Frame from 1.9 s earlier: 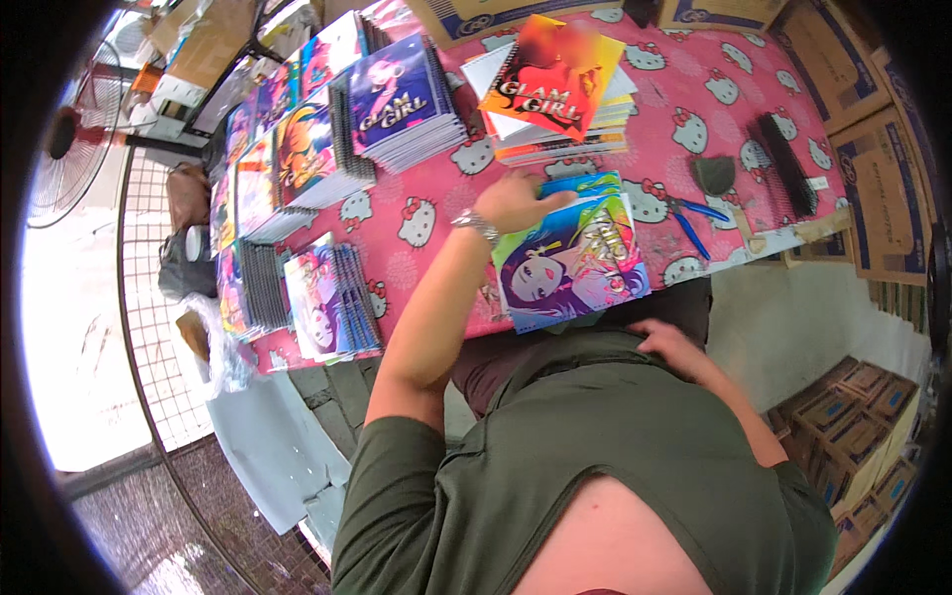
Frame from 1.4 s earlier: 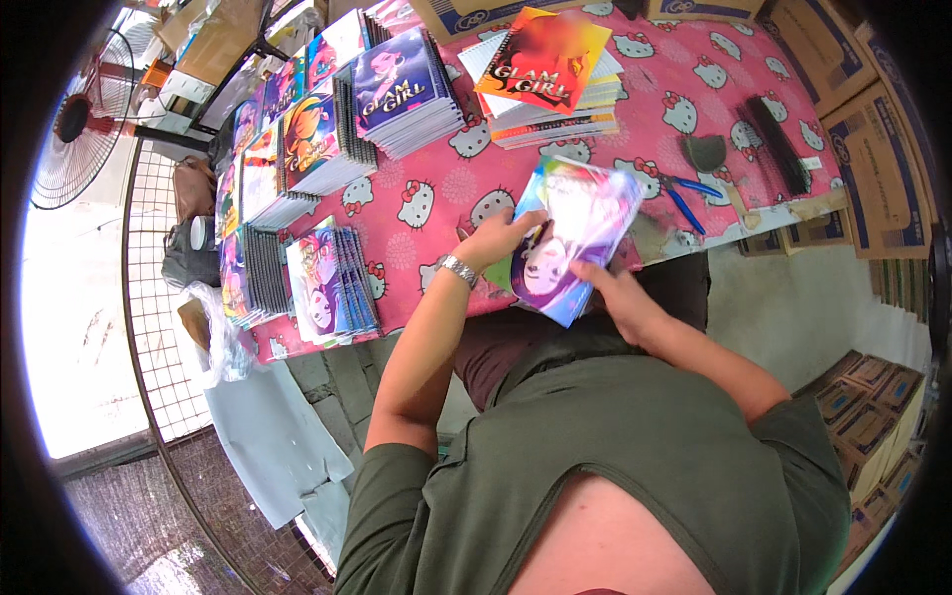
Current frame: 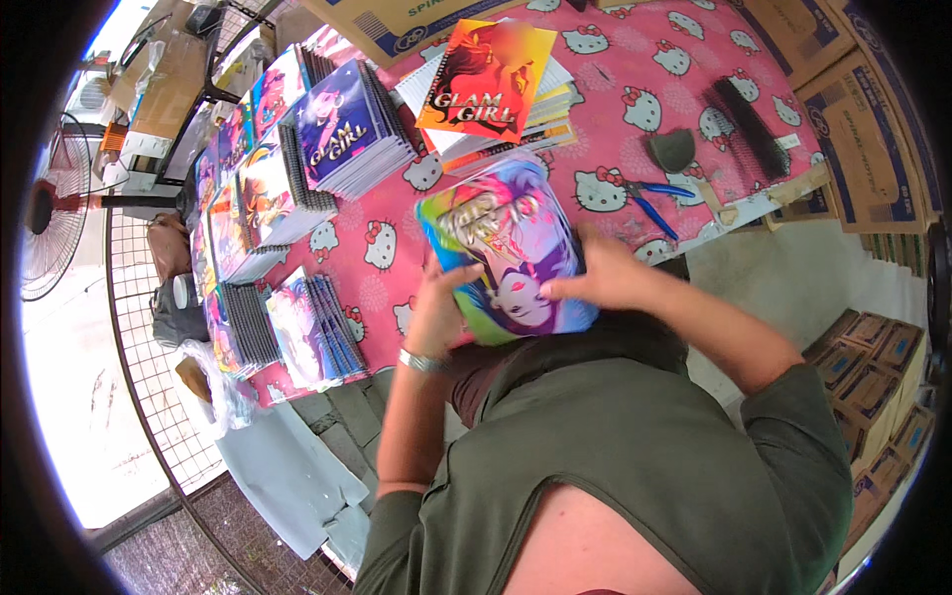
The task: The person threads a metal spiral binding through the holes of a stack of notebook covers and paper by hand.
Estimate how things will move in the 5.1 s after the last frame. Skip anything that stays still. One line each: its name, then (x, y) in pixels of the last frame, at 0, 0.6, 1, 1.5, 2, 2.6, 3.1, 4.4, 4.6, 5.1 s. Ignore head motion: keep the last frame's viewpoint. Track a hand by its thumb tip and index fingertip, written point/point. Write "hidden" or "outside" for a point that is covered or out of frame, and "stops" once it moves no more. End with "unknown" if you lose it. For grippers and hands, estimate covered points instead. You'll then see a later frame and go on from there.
stack of unbound colorful notebooks: (506, 250) (549, 254) stops
Glam Girl notebook with blue back: (503, 250) (528, 256) (517, 262) (474, 227) (474, 219) (476, 220) (473, 234) stops
black metal spiral coil: hidden hidden (723, 149) (617, 245) (596, 256) (600, 249) (602, 249) (607, 250) (605, 251) (611, 269)
left hand: (479, 269)/(476, 238) (530, 255)/(528, 209) (531, 298)/(548, 272) (528, 240)/(525, 221) (538, 244)/(534, 224) (543, 241)/(536, 221) (546, 237)/(531, 221) (552, 246)/(539, 230) (554, 253)/(550, 229) (567, 277)/(557, 253)
right hand: (544, 294)/(566, 232) (705, 148)/(709, 141) (719, 125)/(722, 111) (608, 221)/(587, 202) (588, 231)/(559, 221) (593, 221)/(570, 208) (590, 246)/(571, 224) (598, 247)/(572, 231) (592, 253)/(581, 228) (629, 160)/(642, 138)

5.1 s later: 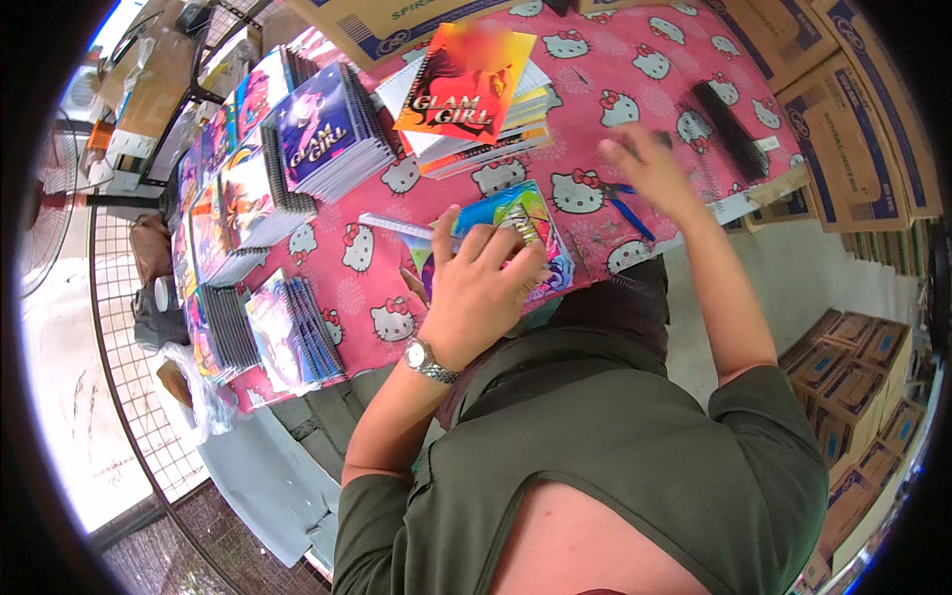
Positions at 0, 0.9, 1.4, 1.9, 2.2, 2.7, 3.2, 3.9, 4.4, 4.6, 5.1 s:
Glam Girl notebook with blue back: (451, 241) (449, 266) (444, 264) (454, 272) (450, 272) (451, 275) (481, 276) (518, 280) (492, 240) (468, 219) (462, 224)
dark green rubber pad: (656, 143) (546, 252) (546, 259) (505, 243) (519, 265) (473, 245) (477, 247) (476, 240) (623, 136) stops
blue-handled pliers: (622, 202) (622, 202) (622, 202) (622, 202) (622, 202) (622, 202) (622, 202) (622, 202) (622, 202) (605, 201) (472, 296)
black metal spiral coil: (585, 268) (596, 300) (590, 297) (579, 300) (553, 297) (531, 288) (550, 271) (551, 289) (505, 233) (483, 209) (483, 204)
left hand: (542, 277)/(532, 253) (522, 299)/(500, 265) (487, 284)/(468, 253) (490, 290)/(468, 262) (486, 288)/(462, 258) (486, 284)/(452, 256) (451, 277)/(426, 254) (472, 284)/(451, 251) (444, 275)/(427, 266) (444, 278)/(426, 270) (439, 262)/(424, 252)
right hand: (606, 163)/(619, 142) (584, 303)/(534, 268) (536, 282)/(505, 246) (531, 291)/(491, 259) (525, 288)/(481, 256) (511, 276)/(461, 260) (489, 280)/(450, 257) (494, 272)/(468, 237) (611, 156)/(626, 115) (626, 211)/(645, 167) (535, 312)/(524, 246)

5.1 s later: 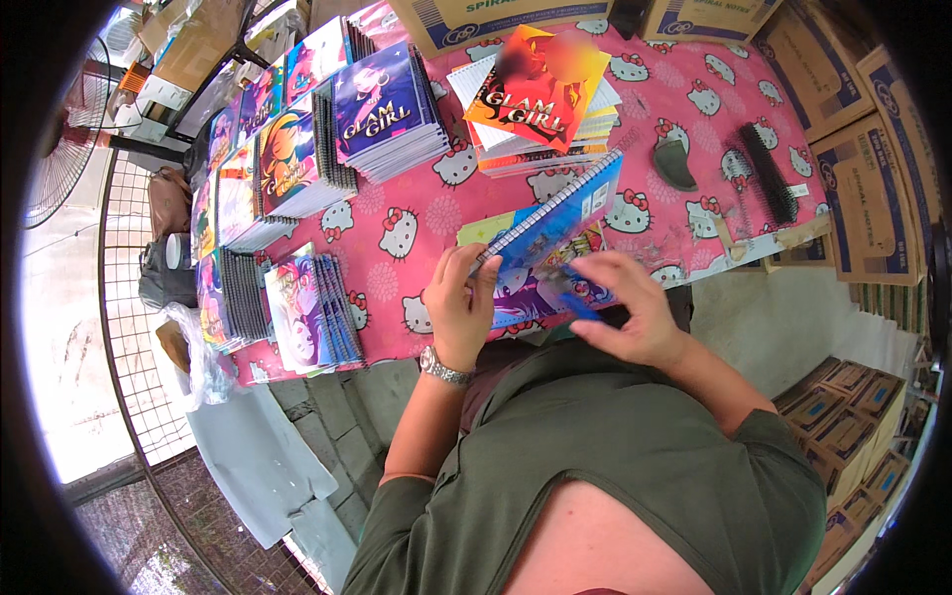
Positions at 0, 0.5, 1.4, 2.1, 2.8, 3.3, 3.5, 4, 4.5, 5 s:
Glam Girl notebook with blue back: (553, 223) (550, 235) (399, 262) (407, 263) stops
Glam Girl notebook with blue back: (528, 286) (528, 286) (528, 286) (582, 249) (547, 228) (558, 234) (552, 225) (545, 211) (548, 219) (537, 223)
blue-handled pliers: (573, 295) (522, 310) (653, 235) stops
black metal spiral coil: (547, 208) (551, 224) (354, 278) hidden hidden hidden hidden hidden hidden hidden
black metal spiral coil: hidden hidden hidden (739, 175) (735, 143) (675, 122) (677, 108) (640, 116) (624, 263) (630, 266)
left hand: (494, 259)/(481, 247) (494, 265)/(485, 252) (374, 318)/(361, 312) (540, 304)/(552, 279) (550, 258)/(545, 242) (551, 265)/(547, 247) (554, 262)/(548, 244) stops
right hand: (585, 321)/(586, 255) (545, 338)/(534, 274) (650, 250)/(659, 220) (728, 170)/(736, 169) (727, 142)/(717, 118) (656, 117)/(658, 112) (659, 107)/(662, 100) (632, 119)/(618, 110) (620, 249)/(597, 233) (630, 251)/(599, 232)

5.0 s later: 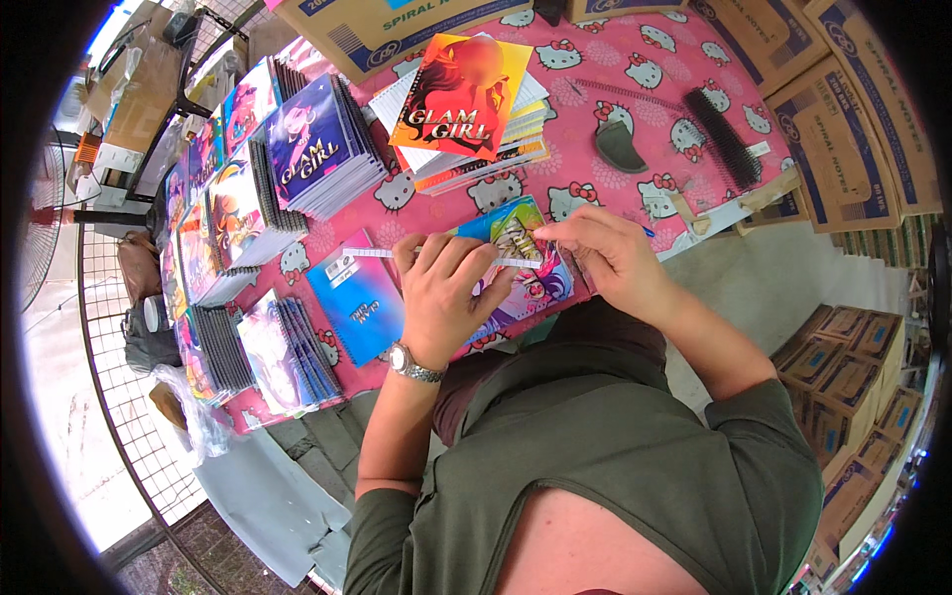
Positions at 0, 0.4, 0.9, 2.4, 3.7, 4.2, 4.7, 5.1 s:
Glam Girl notebook with blue back: (443, 257) (449, 255) (450, 255) (451, 259) (457, 276) (469, 287) (470, 288) (504, 291)
dark green rubber pad: (619, 146) (619, 146) (619, 146) (609, 146) (542, 272) (520, 276) (533, 297) (515, 269)
black metal spiral coil: (577, 268) (570, 275) (578, 261) (610, 288) (593, 317) (597, 319) (597, 320) (587, 306)
left hand: (504, 272)/(491, 254) (509, 273)/(496, 258) (521, 265)/(519, 237) (530, 288)/(527, 271) (531, 310)/(508, 278) (492, 306)/(473, 282) (496, 301)/(472, 275) (470, 291)/(448, 261)
right hand: (576, 251)/(537, 239) (567, 274)/(533, 254) (556, 263)/(539, 232) (581, 149)/(609, 133) (563, 335)/(523, 289) (530, 330)/(497, 295) (517, 324)/(489, 290) (505, 301)/(470, 273)

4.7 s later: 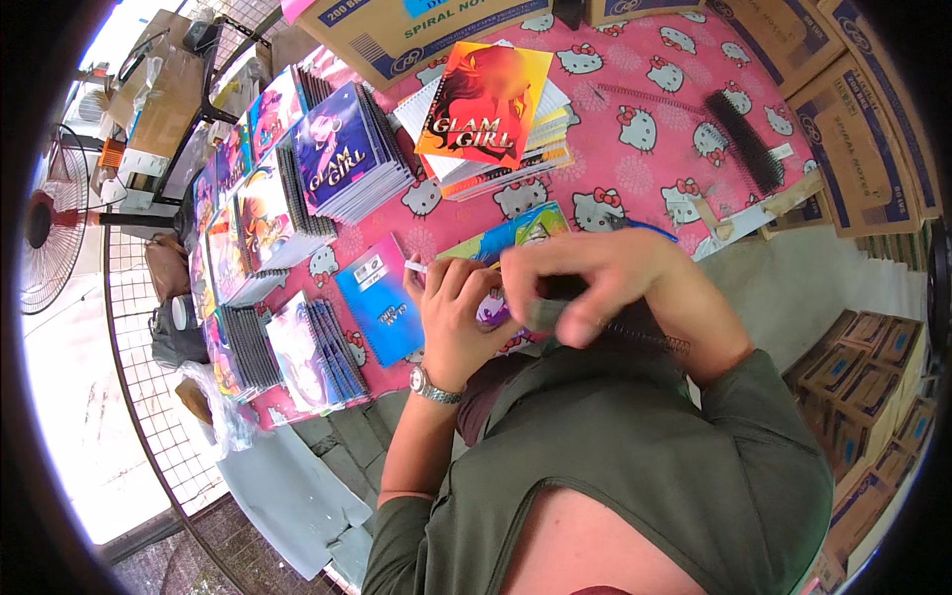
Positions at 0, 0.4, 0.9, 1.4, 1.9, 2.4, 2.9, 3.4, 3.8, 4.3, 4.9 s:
Glam Girl notebook with blue back: (494, 295) (527, 298) (535, 295) (541, 300) (530, 269) (516, 232) (516, 237) (345, 349) (381, 302) stops
Glam Girl notebook with blue back: hidden hidden (520, 284) (520, 284) (520, 284) (520, 284) (520, 284) (520, 284) (526, 267) (484, 267) (482, 285)
dark green rubber pad: (553, 305) (536, 279) (490, 272) (484, 271) (573, 176) (618, 171) stops
blue-handled pliers: (643, 228) (643, 228) (643, 228) (643, 228) (643, 228) (630, 247) (489, 336) (659, 243) stops
black metal spiral coil: (617, 327) (607, 314) (583, 305) (566, 313) (530, 267) (504, 221) (505, 225) (379, 325) (411, 259) stops
black metal spiral coil: (653, 98) (653, 98) (653, 98) (653, 98) (653, 98) (653, 98) (653, 98) (653, 98) (652, 102) (618, 267) (605, 296)
left hand: (520, 307)/(496, 282) (495, 297)/(473, 269) (473, 299)/(461, 278) (482, 302)/(468, 274) (464, 286)/(449, 272) (457, 282)/(442, 272) (450, 301)/(446, 279) (323, 298)/(321, 284) (546, 317)/(543, 290) (506, 294)/(515, 265) (527, 295)/(516, 279)
right hand: (538, 331)/(512, 297) (526, 309)/(494, 281) (500, 305)/(479, 283) (497, 308)/(472, 277) (562, 203)/(565, 174) (616, 273)/(627, 223) (512, 356)/(491, 305) (629, 224)/(625, 197) (646, 97)/(628, 75) (599, 252)/(579, 230) (590, 296)/(557, 283)

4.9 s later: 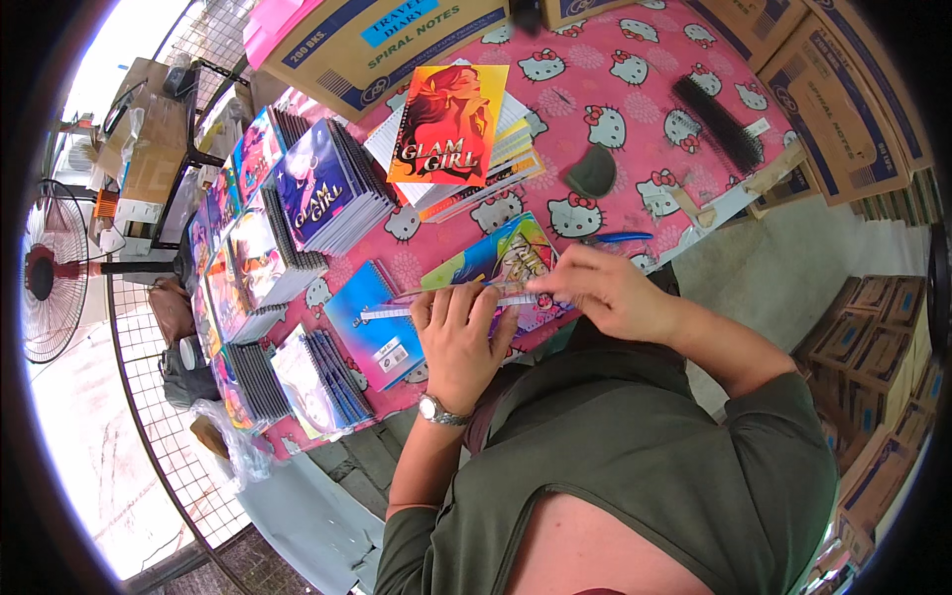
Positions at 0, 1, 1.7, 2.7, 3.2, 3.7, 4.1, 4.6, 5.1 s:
Glam Girl notebook with blue back: (449, 305) (455, 296) (455, 301) (458, 303) (467, 300) (479, 307) (500, 308) (514, 311) (509, 305)
dark green rubber pad: (591, 171) (591, 171) (567, 203) (525, 284) (508, 264) (519, 296) (494, 284) (470, 286) (497, 245)
black metal spiral coil: (573, 302) (575, 300) (588, 318) (584, 326) (575, 293) (582, 313) (563, 312) (539, 315) (526, 302)
left hand: (508, 307)/(494, 293) (528, 306)/(525, 286) (494, 317)/(478, 300) (508, 320)/(489, 295) (498, 307)/(464, 290) (502, 308)/(469, 288) (473, 309)/(443, 291) (474, 311)/(451, 290) (473, 303)/(442, 289)
right hand: (569, 302)/(533, 292) (558, 303)/(535, 272) (560, 232)/(553, 203) (556, 338)/(503, 315) (524, 306)/(486, 290) (518, 314)/(488, 298) (502, 303)/(463, 291) (496, 310)/(460, 292) (494, 278)/(487, 252)

